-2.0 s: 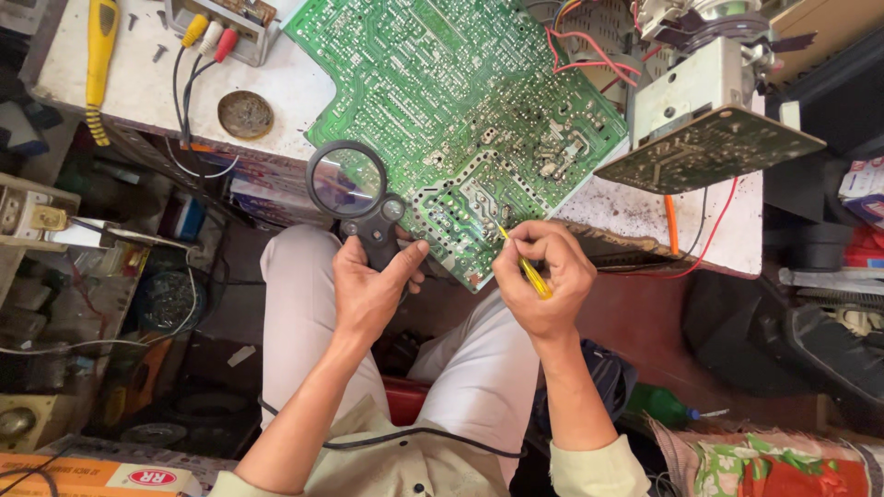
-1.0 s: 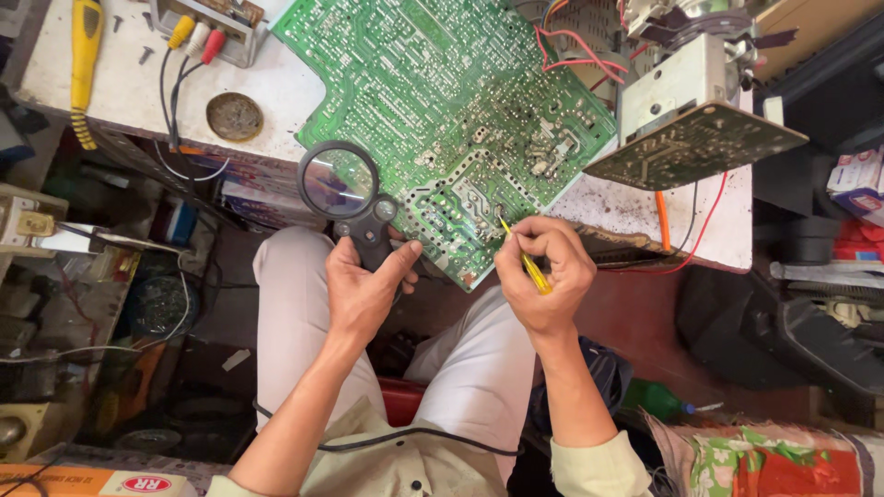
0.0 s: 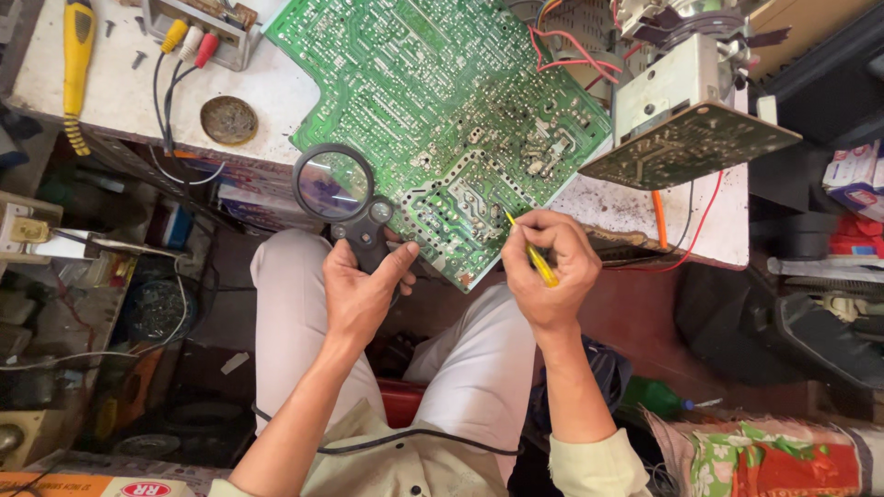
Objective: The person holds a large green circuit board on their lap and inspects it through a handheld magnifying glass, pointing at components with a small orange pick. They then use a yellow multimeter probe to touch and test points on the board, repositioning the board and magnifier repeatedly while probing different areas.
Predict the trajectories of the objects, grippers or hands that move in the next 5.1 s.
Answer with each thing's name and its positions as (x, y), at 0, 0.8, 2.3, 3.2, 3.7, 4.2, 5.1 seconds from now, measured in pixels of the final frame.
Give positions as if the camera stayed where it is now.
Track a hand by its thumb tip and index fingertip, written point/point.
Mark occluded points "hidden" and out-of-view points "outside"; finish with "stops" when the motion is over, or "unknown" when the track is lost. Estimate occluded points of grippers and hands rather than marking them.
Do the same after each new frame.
small yellow screwdriver: (533, 253) (530, 254) (526, 253) (667, 212) (560, 287) (536, 277) (514, 325)
orange toothbrush: (659, 217) (659, 217) (659, 217) (662, 185) (511, 245) (491, 249) (471, 297)
right hand: (519, 229)/(532, 241) (509, 236)/(524, 247) (508, 233)/(523, 244) (658, 199)/(666, 201) (526, 263)/(526, 255) (506, 258)/(514, 263) (492, 304)/(506, 306)

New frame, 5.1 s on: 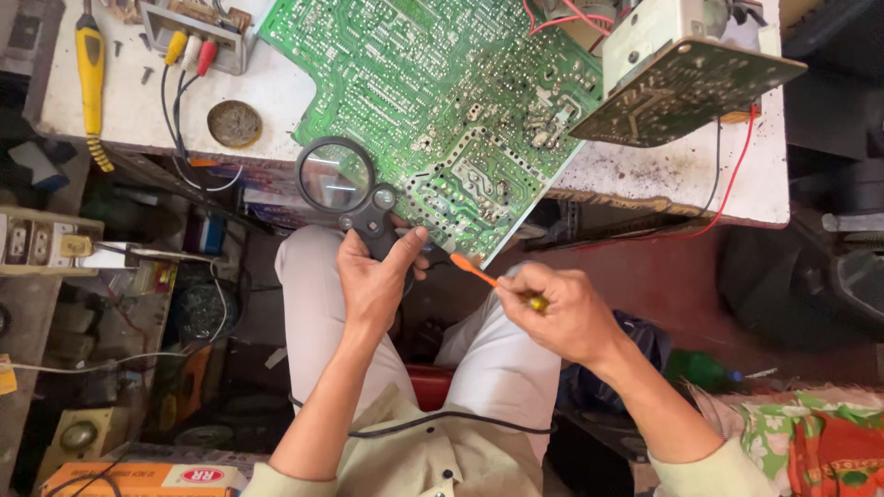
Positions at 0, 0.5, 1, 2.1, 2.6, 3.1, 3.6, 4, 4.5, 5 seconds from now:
black magnifying glass: (352, 200) (352, 201) (356, 199) (371, 204) (370, 210) (357, 216) (355, 213) (356, 207) stops
small yellow screwdriver: (535, 302) (618, 256) (593, 233) (513, 189) (543, 168) (533, 187) (480, 216) (540, 241) (587, 196) (633, 178)
orange toothbrush: (486, 277) (574, 207) (556, 185) (469, 145) (501, 117) (498, 136) (447, 166) (499, 207) (563, 139) (619, 133)
right hand: (510, 283)/(525, 284) (582, 228)/(587, 237) (544, 221)/(554, 238) (494, 174)/(510, 181) (507, 165)/(523, 182) (509, 169)/(526, 187) (471, 186)/(483, 193) (523, 219)/(529, 224) (560, 177)/(567, 172) (575, 174)/(578, 178)

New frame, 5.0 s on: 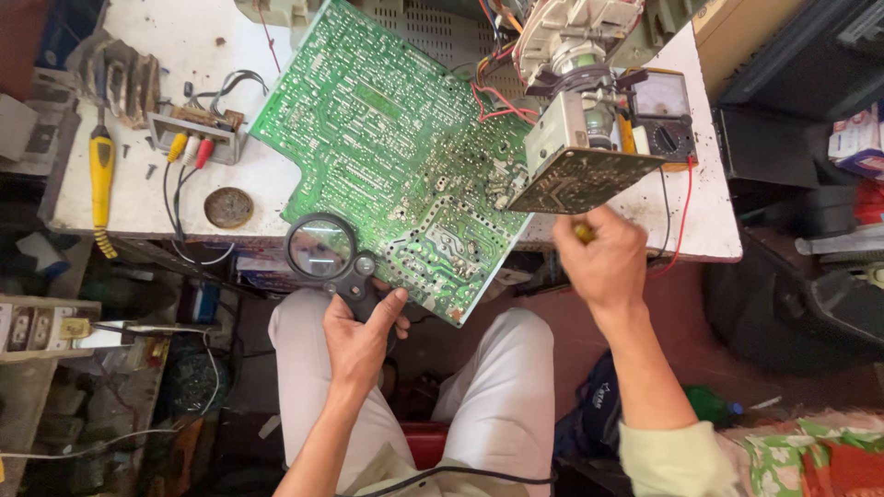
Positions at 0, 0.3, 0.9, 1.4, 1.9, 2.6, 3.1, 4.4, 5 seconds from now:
black magnifying glass: (337, 268) (335, 269) (305, 294) (332, 371) (495, 364) (329, 316) (276, 284) (520, 264) (518, 259)
small yellow screwdriver: (581, 232) (592, 230) (643, 203) (640, 180) (636, 197) stops
orange toothbrush: (564, 196) (591, 191) (634, 182) (605, 208) stops
large green circuit board: (395, 152) (395, 152) (395, 152) (395, 152) (395, 152) (398, 168) (369, 174) (374, 166) (374, 166)
left hand: (400, 293)/(385, 289) (399, 294)/(383, 289) (372, 311)/(363, 308) (375, 405)/(368, 400) (503, 413)/(480, 387) (382, 335)/(365, 310) (341, 302)/(323, 284) (530, 304)/(504, 297) (530, 300)/(509, 295)
right hand: (536, 229)/(540, 232) (540, 227)/(543, 237) (628, 199)/(635, 199) (623, 184)/(632, 175) (605, 230)/(609, 221) (560, 158)/(544, 173) (535, 185)/(525, 181) (580, 331)/(579, 322) (578, 302)/(577, 292)

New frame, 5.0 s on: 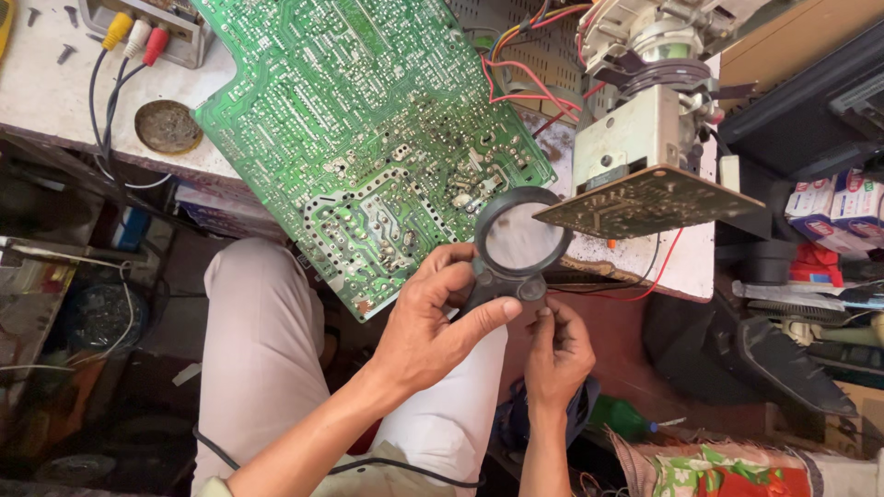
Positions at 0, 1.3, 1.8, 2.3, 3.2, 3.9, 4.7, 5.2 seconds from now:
black magnifying glass: (507, 261) (507, 266) (466, 298) (193, 236) (154, 78) (119, 82) (114, 163) (120, 174)
small yellow screwdriver: (649, 222) (649, 222) (649, 222) (601, 225) (528, 228) (400, 256) (154, 222) (168, 223)
round flux tin: (167, 127) (167, 127) (167, 127) (167, 127) hidden (184, 132) (186, 214) (182, 228)
left hand: (512, 309)/(487, 297) (512, 314)/(490, 301) (468, 350)/(458, 322) (262, 270)/(225, 257) (204, 131)/(127, 68) (204, 153)/(154, 97) (219, 234)/(179, 186) (221, 251)/(175, 186)
right hand: (547, 311)/(547, 301) (531, 324)/(533, 317) (651, 259)/(654, 250) (629, 211)/(655, 199) (537, 225)/(540, 215) (426, 249)/(429, 229) (238, 208)/(237, 181) (239, 205)/(242, 182)

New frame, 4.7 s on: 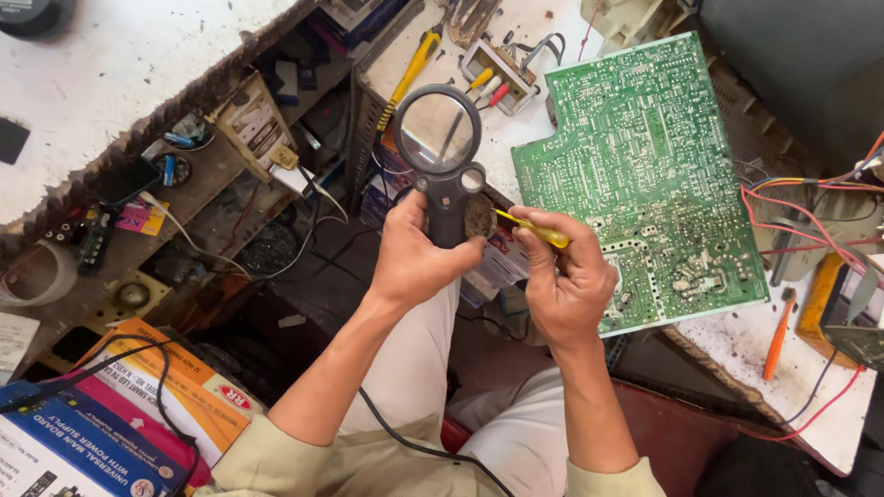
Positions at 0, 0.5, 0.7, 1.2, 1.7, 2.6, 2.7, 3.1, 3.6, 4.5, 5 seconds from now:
black magnifying glass: (442, 166) (454, 176) (451, 176) (472, 188) (482, 192) (441, 182) (416, 168) (425, 160) (430, 123) (419, 146) (407, 187)
small yellow screwdriver: (533, 228) (542, 229) (557, 226) (554, 248) (563, 252) (650, 322) (692, 355) (736, 359) (715, 348) (720, 335) (716, 330)
round flux tin: (478, 218) (484, 229) (486, 229) (505, 241) (513, 246) (493, 228) (478, 222) (487, 208) (483, 168) (493, 161) (493, 161)
left hand: (481, 239)/(469, 195) (486, 252)/(480, 197) (486, 251)/(478, 198) (503, 261)/(500, 207) (509, 264)/(507, 215) (487, 245)/(471, 201) (466, 239)/(447, 208) (479, 220)/(460, 187) (476, 176)/(454, 161) (469, 193)/(449, 174) (452, 228)/(435, 215)
right hand: (525, 230)/(536, 212) (528, 228)/(538, 214) (551, 227)/(561, 215) (542, 243)/(559, 240) (551, 248)/(568, 241) (672, 325)/(672, 325) (710, 362)/(714, 364) (742, 367)/(746, 356) (723, 351)/(724, 340) (722, 344)/(734, 338) (716, 340)/(731, 334)

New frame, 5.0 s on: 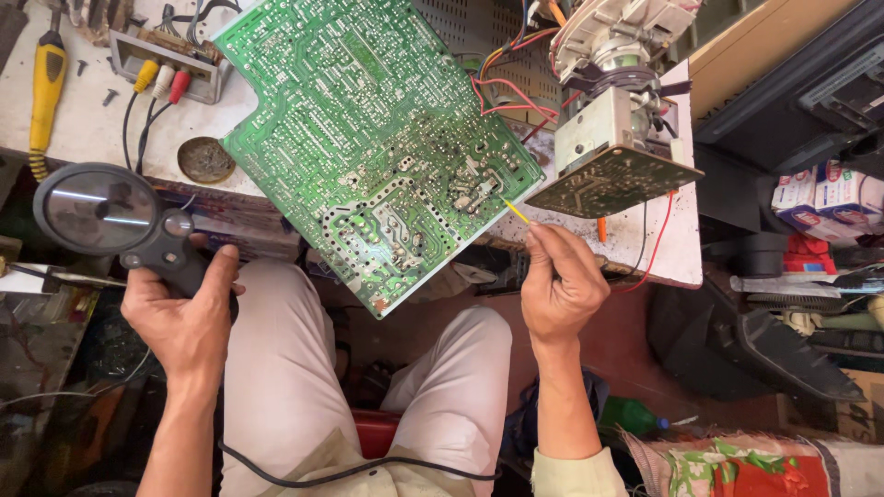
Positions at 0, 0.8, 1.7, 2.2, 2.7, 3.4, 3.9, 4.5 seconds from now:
black magnifying glass: (135, 232) (78, 276) outside (124, 372) (475, 279) (506, 264) stops
small yellow screwdriver: (528, 222) hidden (555, 185) stops
yellow soldering iron: (47, 86) (47, 86) (37, 77) (533, 336) (694, 393) (614, 345) (606, 338) (569, 352)
left hand: (228, 248)/(199, 244) (162, 290)/(154, 294) (59, 467)/(54, 447) (168, 410)/(169, 378) (466, 329)/(451, 307) (503, 313)/(491, 287) (504, 314)/(490, 291) (505, 315)/(498, 284)
right hand: (530, 231)/(538, 220) (582, 193)/(585, 203) (64, 133)/(34, 104) (592, 338)/(538, 294) (722, 413)/(703, 396) (606, 329)/(612, 318) (596, 319)/(598, 312) (561, 335)/(569, 327)

